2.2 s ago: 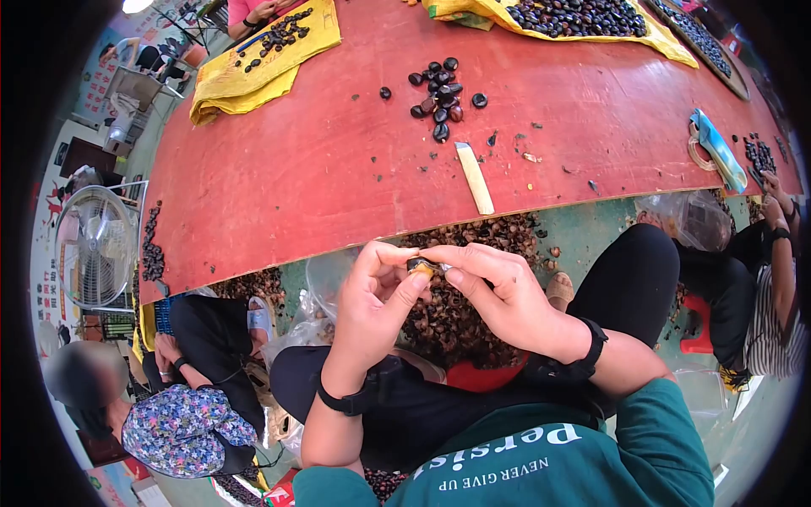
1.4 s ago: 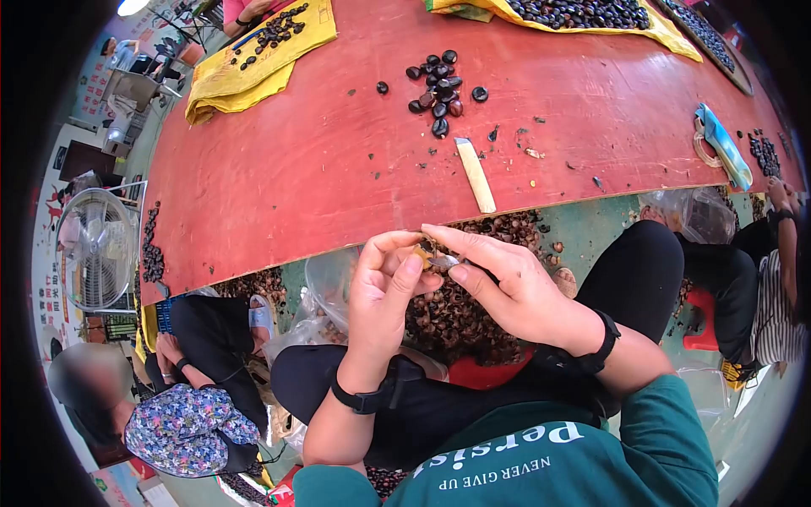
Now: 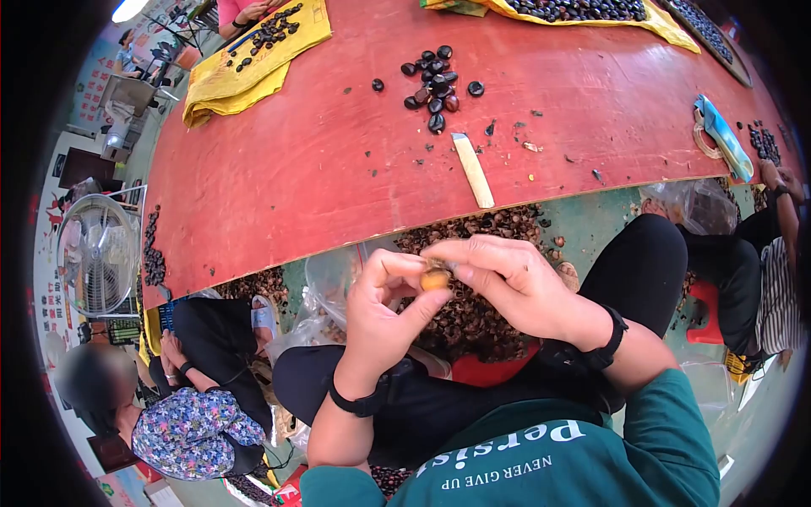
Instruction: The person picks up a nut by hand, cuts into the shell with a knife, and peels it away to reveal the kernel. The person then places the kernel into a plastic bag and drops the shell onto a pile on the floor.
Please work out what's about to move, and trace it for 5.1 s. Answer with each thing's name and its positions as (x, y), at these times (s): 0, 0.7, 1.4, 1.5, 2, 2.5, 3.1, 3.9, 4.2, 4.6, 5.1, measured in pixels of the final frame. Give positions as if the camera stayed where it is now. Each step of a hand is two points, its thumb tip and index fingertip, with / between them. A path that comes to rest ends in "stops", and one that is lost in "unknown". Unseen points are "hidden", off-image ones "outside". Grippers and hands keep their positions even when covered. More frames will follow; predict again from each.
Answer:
dark-shelled nut: (435, 276) (416, 255) (443, 277) (420, 259) (422, 268) (489, 326) (410, 249) (416, 265) (419, 277) (445, 305) (429, 254)
small metal peeling knife: (450, 267) (443, 264) (447, 257) (445, 257) (446, 272) (445, 268) (444, 264) (445, 266) (445, 273) (466, 265) (492, 254)
left hand: (449, 298)/(423, 271) (416, 263)/(405, 237) (449, 283)/(427, 258) (430, 274)/(407, 246) (431, 280)/(405, 259) (495, 338)/(479, 319) (398, 261)/(400, 233) (421, 275)/(402, 256) (427, 288)/(406, 265) (446, 319)/(416, 283) (416, 265)/(419, 236)
right hand: (462, 264)/(436, 243) (449, 273)/(427, 234) (457, 260)/(430, 237) (453, 266)/(427, 237) (452, 279)/(425, 246) (480, 217)/(457, 196) (452, 272)/(428, 227) (453, 274)/(428, 247) (452, 280)/(425, 253) (469, 248)/(442, 234) (466, 261)/(464, 245)

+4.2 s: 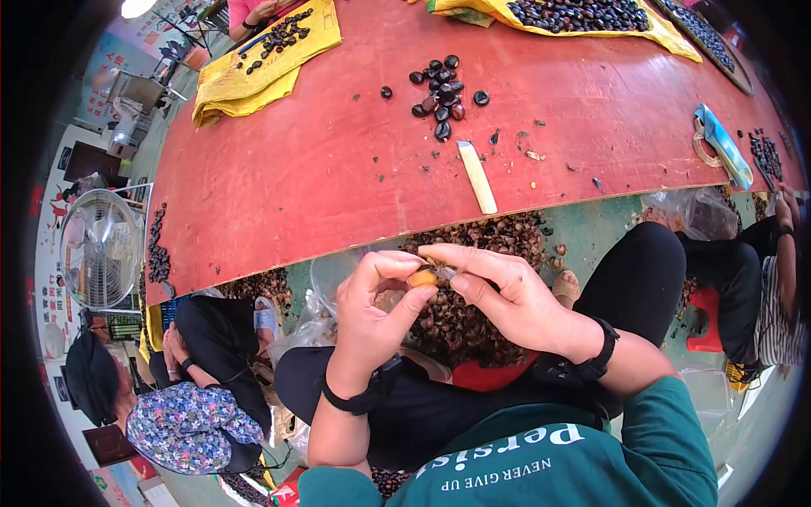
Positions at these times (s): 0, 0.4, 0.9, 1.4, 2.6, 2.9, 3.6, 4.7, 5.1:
dark-shelled nut: (423, 278) (448, 304) (434, 256) (442, 273) hidden hidden hidden hidden hidden
dark-shelled nut: (442, 131) (442, 131) (442, 131) (442, 131) (441, 127) (437, 152) (429, 173) (420, 225) (427, 236)
knife with pale wooden handle: (478, 177) (478, 177) (478, 177) (478, 177) (489, 168) (492, 169) (462, 191) (481, 186) (481, 186)
small metal peeling knife: (449, 274) (468, 266) (494, 256) (486, 264) (489, 179) (503, 169) (464, 195) (456, 233) (453, 251)
left hand: (430, 288)/(411, 265) (448, 317)/(421, 282) (420, 265)/(424, 239) (447, 282)/(435, 258) (450, 132)/(428, 121) (438, 164)/(435, 144) (426, 182)/(426, 164) (421, 238)/(409, 205) (432, 254)/(416, 216)
right hand: (455, 280)/(429, 254) (471, 251)/(446, 237) (469, 263)/(467, 247) (465, 276)/(462, 261) (496, 188)/(504, 175) (498, 184)/(502, 165) (472, 203)/(461, 177) (469, 242)/(445, 201) (462, 258)/(436, 211)

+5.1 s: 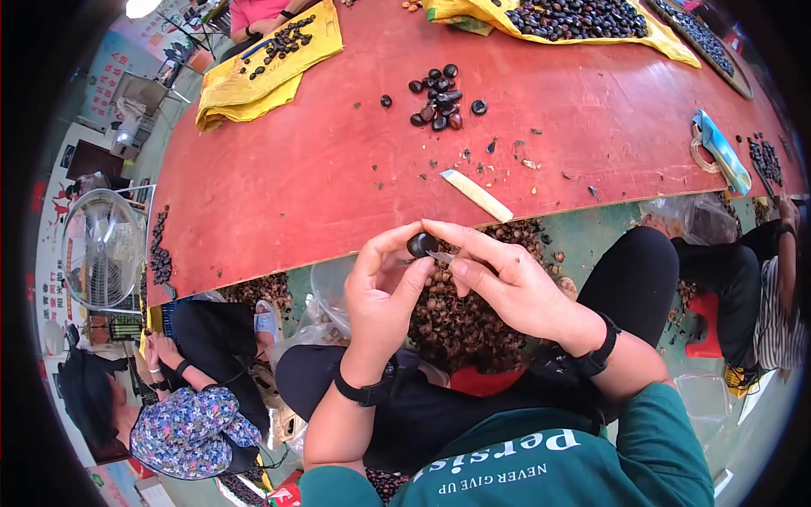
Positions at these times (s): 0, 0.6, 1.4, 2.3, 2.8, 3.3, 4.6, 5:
dark-shelled nut: (422, 245) (427, 252) (425, 248) (407, 248) (418, 253) (420, 262) (421, 255) (431, 259)
small metal peeling knife: (447, 259) (447, 257) (444, 239) (449, 260) (446, 260) (443, 265) (446, 260) (449, 258)
left hand: (428, 262)/(413, 225) (432, 266)/(418, 239) (428, 257)/(427, 236) (409, 255)/(403, 234) (426, 267)/(411, 235) (432, 275)/(414, 249) (422, 267)/(417, 242) (430, 269)/(424, 248)
right hand: (456, 266)/(431, 220) (452, 265)/(429, 235) (457, 249)/(433, 227) (461, 270)/(438, 231) (454, 273)/(430, 231) (455, 275)/(430, 237) (455, 275)/(429, 229) (458, 267)/(437, 235)

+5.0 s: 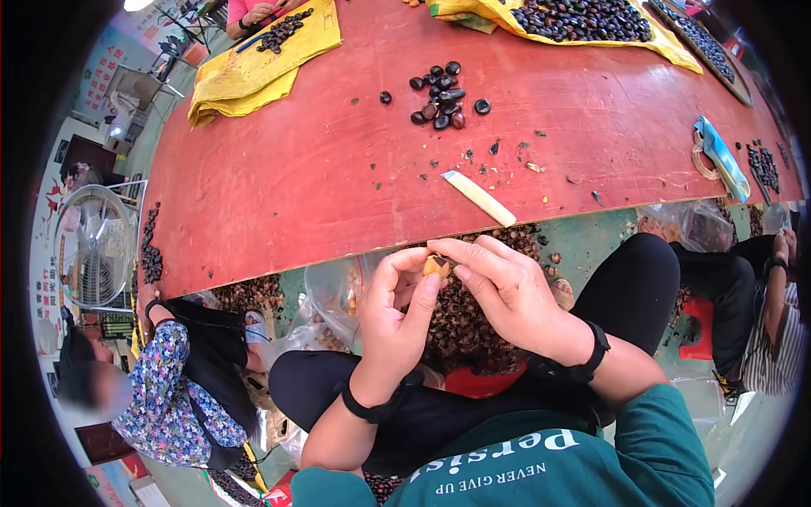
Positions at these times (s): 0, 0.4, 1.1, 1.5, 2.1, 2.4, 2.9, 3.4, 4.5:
dark-shelled nut: (436, 266) (425, 261) (426, 263) (418, 266) (451, 279) (451, 279) (371, 259) hidden hidden
small metal peeling knife: (454, 265) (451, 270) (449, 263) (463, 261) (484, 257) (489, 255) (455, 290) (486, 218) (479, 194)
left hand: (433, 276)/(427, 254) (418, 268)/(420, 251) (433, 275)/(417, 254) (420, 276)/(407, 258) (446, 288)/(443, 264) (446, 285)/(443, 264) (355, 257)/(365, 241) (338, 278)/(328, 269) (428, 200)/(423, 183)
right hand: (462, 274)/(441, 240) (458, 281)/(435, 239) (456, 274)/(434, 241) (484, 229)/(463, 206) (455, 267)/(451, 267) (462, 262)/(458, 266) (446, 307)/(454, 283) (480, 232)/(483, 209) (472, 203)/(471, 187)

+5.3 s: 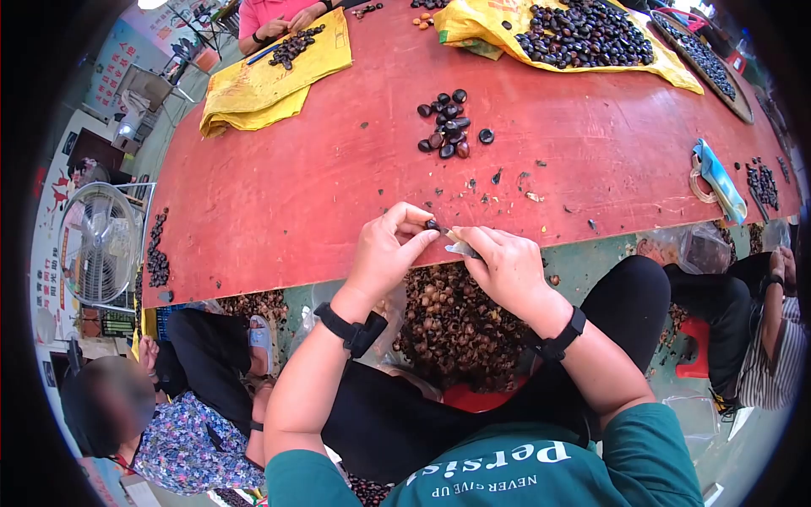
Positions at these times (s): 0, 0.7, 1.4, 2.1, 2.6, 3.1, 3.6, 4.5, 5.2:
dark-shelled nut: (432, 226) (422, 241) (420, 288) (422, 295) (431, 312) (425, 302) (423, 295) (433, 314) (418, 299)
knife with pale wooden handle: (464, 245) (481, 214) (489, 231) stops
small metal peeling knife: (463, 250) (479, 212) (444, 297) (445, 298) (445, 301) (444, 303) (443, 306) hidden (447, 303)
left hand: (430, 233)/(427, 221) (425, 249)/(414, 229) (424, 300)/(408, 280) (436, 302)/(407, 286) (436, 322)/(422, 301) (422, 312)/(417, 290) (424, 308)/(411, 288) (437, 324)/(424, 303) (419, 306)/(408, 284)
right hand: (469, 252)/(461, 234) (480, 223)/(490, 187) (453, 307)/(427, 273) (450, 310)/(426, 280) (482, 276)/(456, 253) (484, 265)/(464, 244) (449, 316)/(429, 276) (474, 276)/(453, 256) (456, 312)/(435, 283)

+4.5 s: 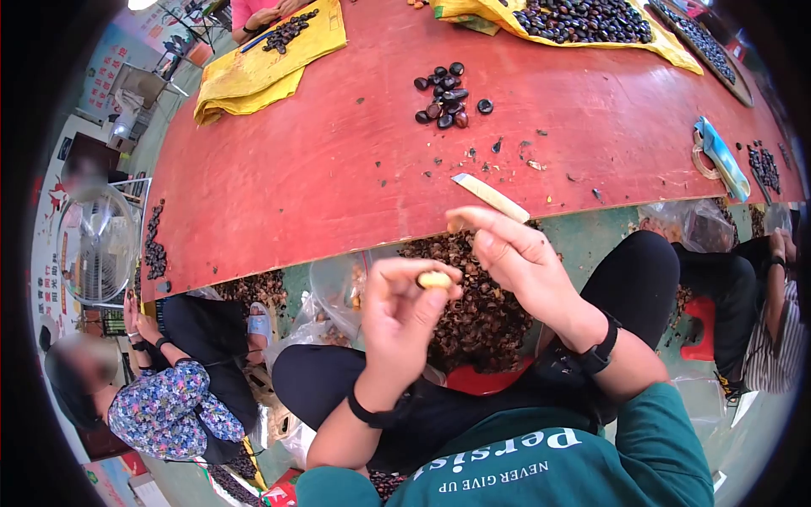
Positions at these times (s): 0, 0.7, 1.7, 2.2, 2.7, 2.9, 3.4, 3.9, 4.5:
dark-shelled nut: (435, 280) (418, 266) (420, 270) (414, 269) (417, 263) (418, 264) (417, 260) (427, 268) (417, 263)
left hand: (439, 290)/(425, 269) (420, 274)/(408, 251) (431, 278)/(409, 256) (415, 277)/(409, 258) (415, 274)/(408, 251) (415, 276)/(408, 256) (413, 270)/(409, 238) (426, 271)/(415, 240) (419, 275)/(406, 255)
right hand: (477, 240)/(454, 220) (459, 279)/(436, 248) (451, 282)/(427, 255) (473, 251)/(447, 231) (453, 284)/(430, 240) (456, 282)/(431, 247) (450, 278)/(428, 245) (457, 283)/(433, 252) (448, 284)/(426, 250)

